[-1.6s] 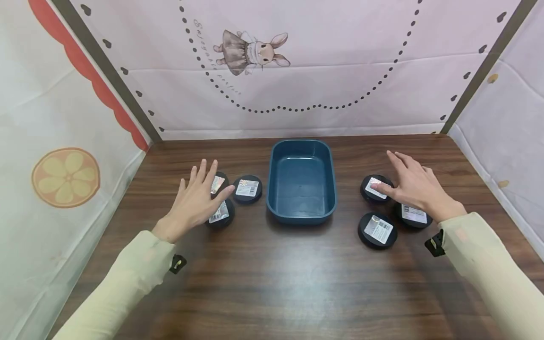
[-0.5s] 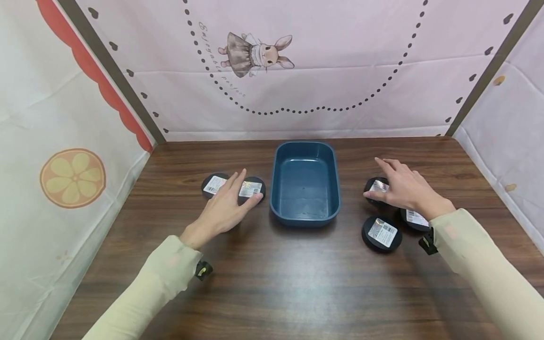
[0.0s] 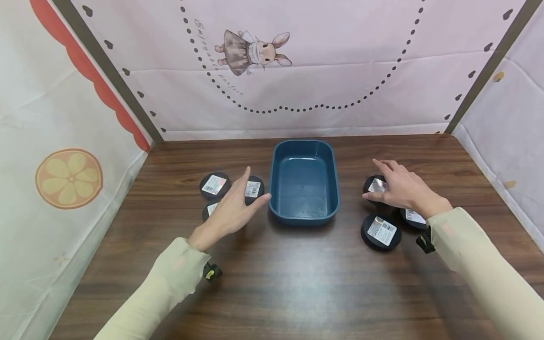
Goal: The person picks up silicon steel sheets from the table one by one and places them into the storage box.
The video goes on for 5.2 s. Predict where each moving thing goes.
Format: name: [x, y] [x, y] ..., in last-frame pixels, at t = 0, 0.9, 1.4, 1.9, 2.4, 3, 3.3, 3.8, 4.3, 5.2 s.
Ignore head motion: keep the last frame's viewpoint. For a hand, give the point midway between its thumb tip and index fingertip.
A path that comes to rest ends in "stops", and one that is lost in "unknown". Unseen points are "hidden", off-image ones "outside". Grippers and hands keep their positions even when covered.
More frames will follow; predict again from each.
black round disc with white label: [379, 190] [379, 190] [379, 190] [379, 190] [379, 189] [378, 190] [377, 188] [374, 183] [370, 176] [348, 163]
left hand: [248, 180] [262, 191] [265, 194] [267, 196] [269, 198] stops
right hand: [356, 177] [357, 180] [357, 181] [358, 184] [358, 188] [359, 187] [357, 186] [355, 181] [349, 173] [328, 162]

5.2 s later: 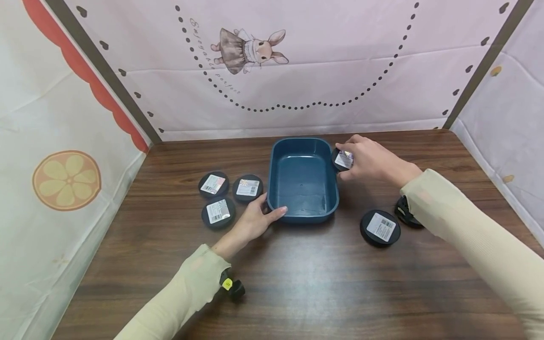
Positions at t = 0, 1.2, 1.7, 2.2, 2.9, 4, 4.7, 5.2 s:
black round disc with white label: [346, 161] [321, 159] [315, 158] [311, 158] [306, 159] [302, 159] [301, 161] [300, 163]
right hand: [326, 159] [303, 160] [297, 161] [293, 160] [289, 162] [286, 159] [285, 165] [285, 167]

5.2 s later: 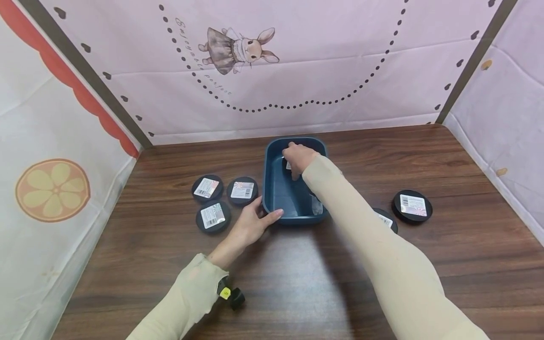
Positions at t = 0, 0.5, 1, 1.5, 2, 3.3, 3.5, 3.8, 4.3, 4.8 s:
right hand: [279, 168] [278, 169] [276, 165] [272, 159] [275, 155] [287, 156] [289, 157] [294, 161] [301, 169] [314, 178]

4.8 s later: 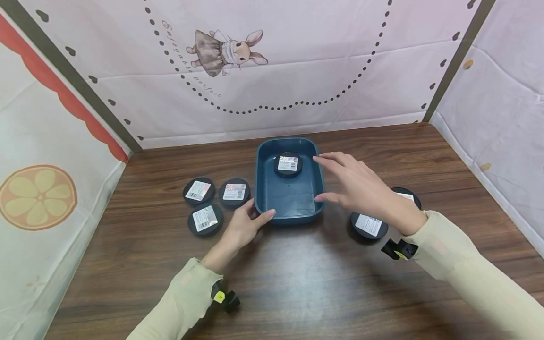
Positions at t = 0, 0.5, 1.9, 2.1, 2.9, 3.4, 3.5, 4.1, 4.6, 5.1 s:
right hand: [304, 178] [312, 190] [335, 212] [337, 213] [342, 216] [342, 220] stops

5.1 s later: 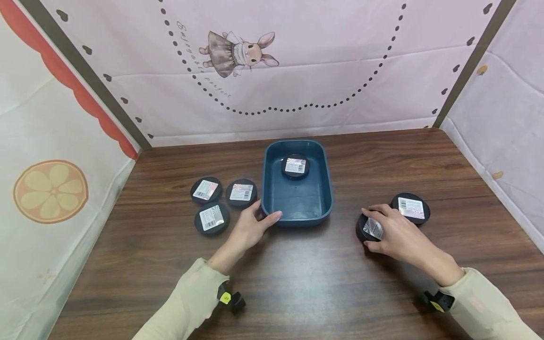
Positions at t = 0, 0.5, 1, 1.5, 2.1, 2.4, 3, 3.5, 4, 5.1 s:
black round disc with white label: [375, 229] [373, 225] [372, 224] [367, 221] [355, 214] [351, 211] [338, 203] [328, 199] [318, 194] [304, 191]
right hand: [351, 225] [350, 221] [348, 220] [342, 218] [330, 212] [326, 207] [314, 203] [307, 199] [296, 196] [284, 193]

